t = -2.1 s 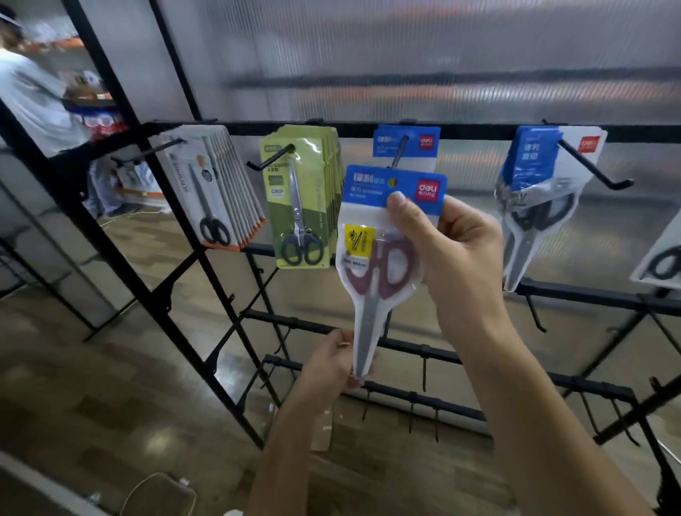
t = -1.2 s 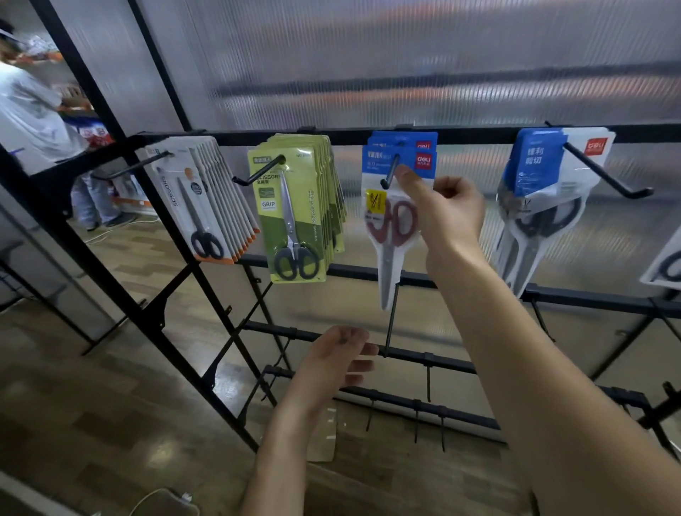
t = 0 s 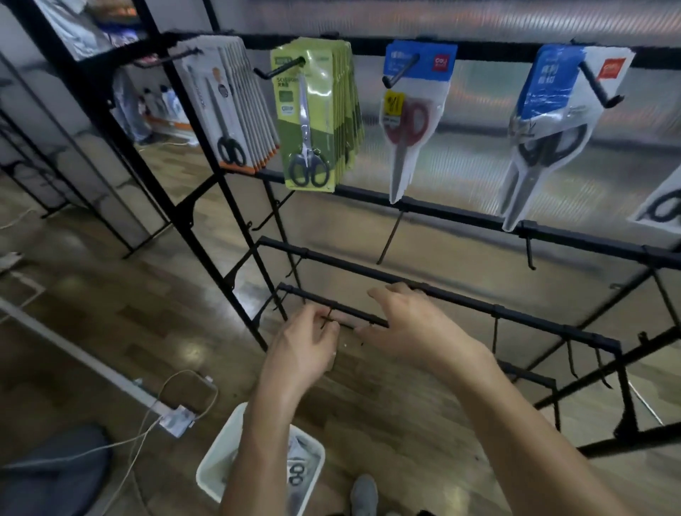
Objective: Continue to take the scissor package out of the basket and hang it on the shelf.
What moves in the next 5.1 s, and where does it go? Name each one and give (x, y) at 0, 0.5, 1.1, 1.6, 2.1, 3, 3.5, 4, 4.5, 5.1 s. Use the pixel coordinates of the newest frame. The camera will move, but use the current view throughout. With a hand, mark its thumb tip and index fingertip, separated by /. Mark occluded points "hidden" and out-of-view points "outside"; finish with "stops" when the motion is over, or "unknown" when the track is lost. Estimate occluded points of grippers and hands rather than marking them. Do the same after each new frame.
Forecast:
red-handled scissors pack with blue header: hidden hidden hidden hidden (266, 449) (266, 449) (266, 449) (266, 449) (267, 451) (258, 466)
black-handled scissors pack with white card: (296, 468) (296, 468) (296, 468) (296, 468) (296, 468) (282, 461) (280, 468) (278, 469) (275, 472) (269, 470)
black-handled scissors pack with white card: hidden hidden hidden hidden hidden (253, 422) (245, 427) (243, 427) (241, 427) (230, 431)
left hand: (333, 318)/(327, 305) (231, 399)/(222, 378) (160, 454)/(163, 430) (226, 470)/(225, 451) (253, 474)/(252, 460) (253, 462)/(254, 457) (253, 472)/(251, 460) (252, 470)/(248, 456) stops
right hand: (354, 325)/(368, 292) (256, 418)/(262, 373) (195, 469)/(223, 416) (247, 481)/(258, 444) (272, 486)/(280, 454) (255, 456)/(254, 457) (279, 501)/(282, 490) (274, 488)/(278, 479) (273, 461)/(286, 450) (271, 477)/(274, 473)

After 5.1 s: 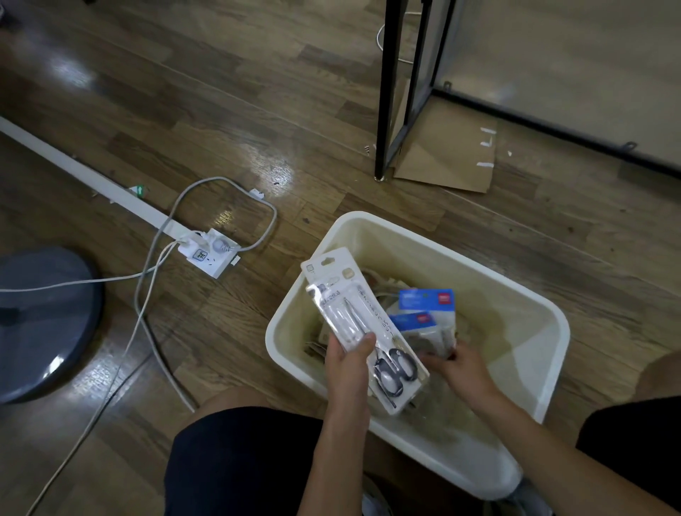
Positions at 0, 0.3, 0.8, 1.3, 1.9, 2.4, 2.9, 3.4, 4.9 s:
red-handled scissors pack with blue header: hidden hidden hidden hidden hidden (396, 288) (448, 324) (411, 342) hidden
red-handled scissors pack with blue header: (419, 336) (439, 322) (389, 324) (378, 322) (375, 320) (369, 321) (376, 327) (372, 326) hidden
red-handled scissors pack with blue header: (431, 309) (431, 279) (346, 299) (340, 295) (339, 292) (332, 294) (339, 293) hidden hidden
black-handled scissors pack with white card: (367, 340) (372, 348) (416, 387) (337, 300) (328, 291) (321, 297) (330, 301) hidden hidden
black-handled scissors pack with white card: (330, 264) (335, 267) (335, 276) (343, 266) (340, 267) (335, 268) (340, 270) (361, 272) hidden
left hand: (374, 339)/(360, 314) (372, 341)/(366, 319) (364, 307)/(370, 315) (391, 324)/(375, 316) (392, 322)/(375, 316) (388, 325)/(370, 317) (385, 327)/(375, 318) (405, 332)/(404, 325) unknown
right hand: (413, 357)/(421, 351) (427, 335)/(439, 315) (391, 318)/(378, 323) (414, 307)/(406, 280) (382, 296)/(389, 288) (380, 298)/(391, 291) (447, 299)/(441, 311) (417, 323)/(422, 353) unknown

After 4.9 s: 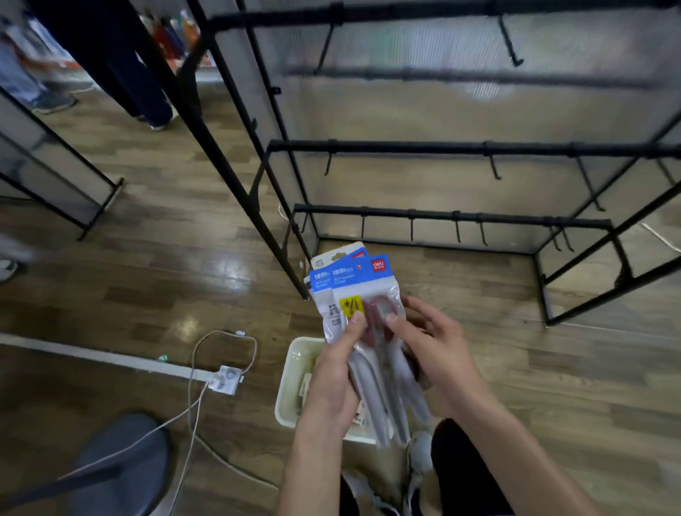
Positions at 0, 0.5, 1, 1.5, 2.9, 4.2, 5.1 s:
red-handled scissors pack with blue header: (375, 325) (530, 216) outside outside outside outside outside
red-handled scissors pack with blue header: (328, 309) (421, 182) (549, 26) outside outside outside outside
red-handled scissors pack with blue header: hidden hidden hidden hidden outside (540, 9) outside
black-handled scissors pack with white card: hidden hidden hidden hidden (557, 54) (520, 44) (547, 72)
black-handled scissors pack with white card: (337, 255) (460, 60) outside outside outside outside outside
left hand: (368, 317)/(375, 308) (499, 197)/(495, 193) outside/(633, 55) (679, 13)/(638, 18) outside outside outside
right hand: (388, 318)/(391, 300) (577, 196)/(569, 156) outside outside outside outside (535, 44)/outside

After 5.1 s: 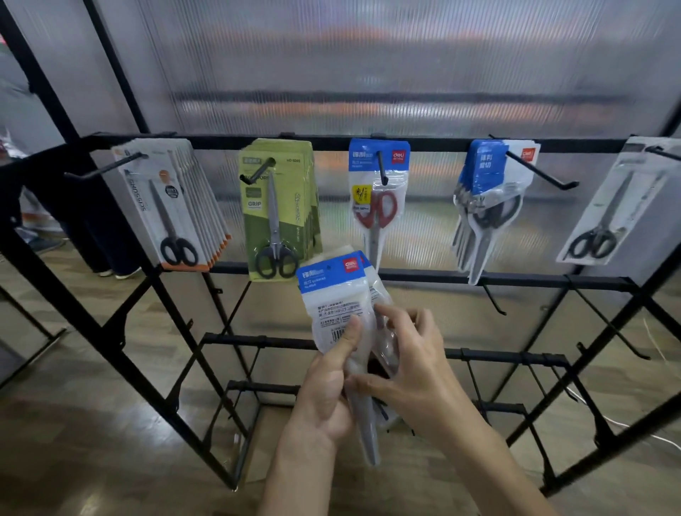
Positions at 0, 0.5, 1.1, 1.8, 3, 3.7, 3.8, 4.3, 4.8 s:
red-handled scissors pack with blue header: (343, 319) (392, 314) (435, 315) (449, 346) (382, 237) (373, 199) (373, 200) (378, 202) (378, 202)
red-handled scissors pack with blue header: (381, 319) (340, 324) (370, 333) (357, 328) (338, 305) (340, 309) (340, 312) (356, 311) (400, 329)
black-handled scissors pack with white card: (366, 386) (378, 396) (389, 409) (369, 405) (350, 374) (345, 380) (344, 384) (349, 385) (364, 339)
black-handled scissors pack with white card: (316, 258) (322, 274) (355, 270) (339, 262) (306, 246) (325, 243) (325, 244) (332, 250) (357, 261)
left hand: (361, 320)/(380, 313) (368, 331)/(377, 325) (400, 354)/(392, 334) (381, 351)/(374, 329) (363, 326)/(348, 307) (363, 334)/(351, 313) (361, 335)/(351, 314) (372, 334)/(362, 315) (379, 330)/(385, 323)
right hand: (347, 377)/(372, 301) (386, 364)/(406, 329) (409, 325)/(439, 297) (436, 323)/(426, 316) (402, 177)/(408, 189) (390, 153)/(402, 163) (389, 151)/(404, 161) (353, 290)/(375, 273) (401, 307)/(420, 278)

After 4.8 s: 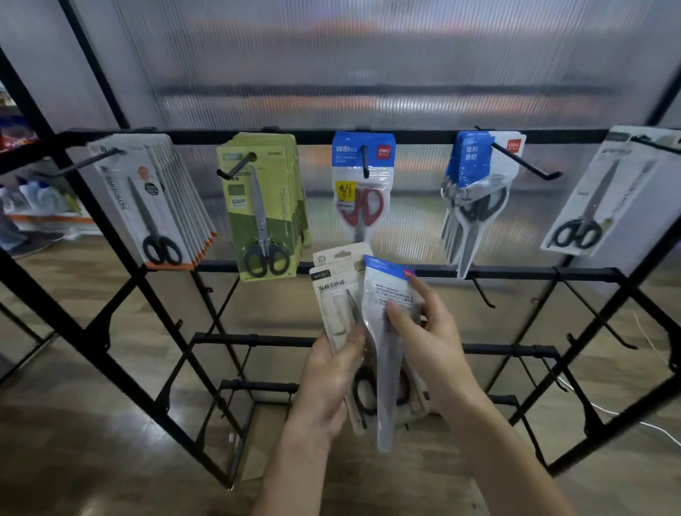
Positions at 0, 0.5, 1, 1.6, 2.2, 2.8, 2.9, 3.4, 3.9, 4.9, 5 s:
red-handled scissors pack with blue header: (387, 325) (426, 320) (439, 326) (371, 237) (372, 214) (363, 202) stops
black-handled scissors pack with white card: (351, 335) (365, 355) (361, 355) (342, 342) (340, 325) (342, 337) (344, 340) (393, 353) (441, 351) outside outside
black-handled scissors pack with white card: (343, 256) (342, 254) (333, 258) (308, 249) (317, 237) (302, 290) (302, 295) (339, 323) (371, 330) (554, 329) (570, 321)
left hand: (365, 326)/(373, 318) (367, 339)/(367, 324) (360, 340)/(358, 328) (341, 329)/(338, 316) (343, 320)/(341, 303) (347, 337)/(338, 315) (348, 342)/(341, 318) (360, 335)/(365, 324) (386, 340)/(387, 331) (569, 336)/(563, 332) (584, 330)/(578, 324)
right hand: (388, 302)/(406, 272) (410, 308)/(398, 310) (428, 300)/(430, 296) (373, 184)/(363, 194) (370, 166)/(373, 179) (369, 181)/(397, 199) (371, 228)/(387, 237) (401, 311)/(400, 303) (453, 309)/(450, 303) outside outside

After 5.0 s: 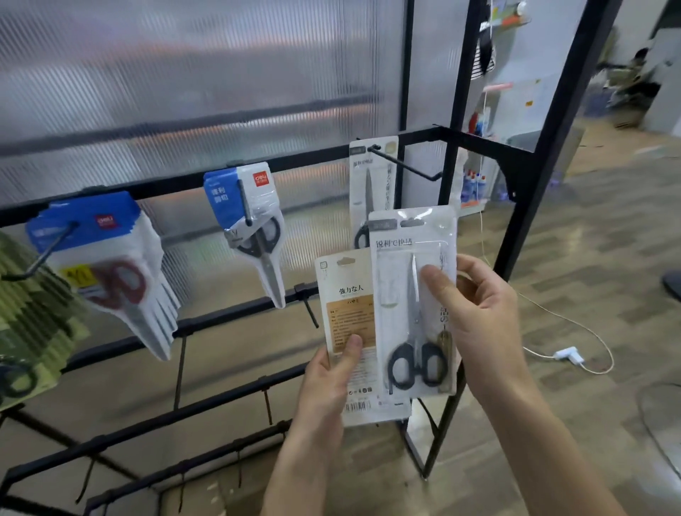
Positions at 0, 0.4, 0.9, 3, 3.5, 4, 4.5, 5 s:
black-handled scissors pack with white card: (415, 303) (453, 252) (455, 248) (426, 168) (426, 168) (426, 168) hidden hidden
black-handled scissors pack with white card: (353, 333) (375, 312) (383, 307) (432, 285) (469, 253) (405, 222) (382, 197) (383, 197)
left hand: (361, 340)/(364, 332) (378, 317)/(377, 311) (382, 309)/(382, 303) (404, 333)/(406, 341) (391, 316)/(394, 317) (364, 310)/(370, 311) (348, 321)/(358, 320) (322, 387)/(307, 369)
right hand: (431, 267)/(428, 262) (461, 222)/(456, 218) (456, 213)/(449, 210) (424, 243)/(410, 240) (458, 201)/(448, 209) (395, 179)/(400, 193) (376, 172)/(408, 193) (342, 355)/(339, 319)

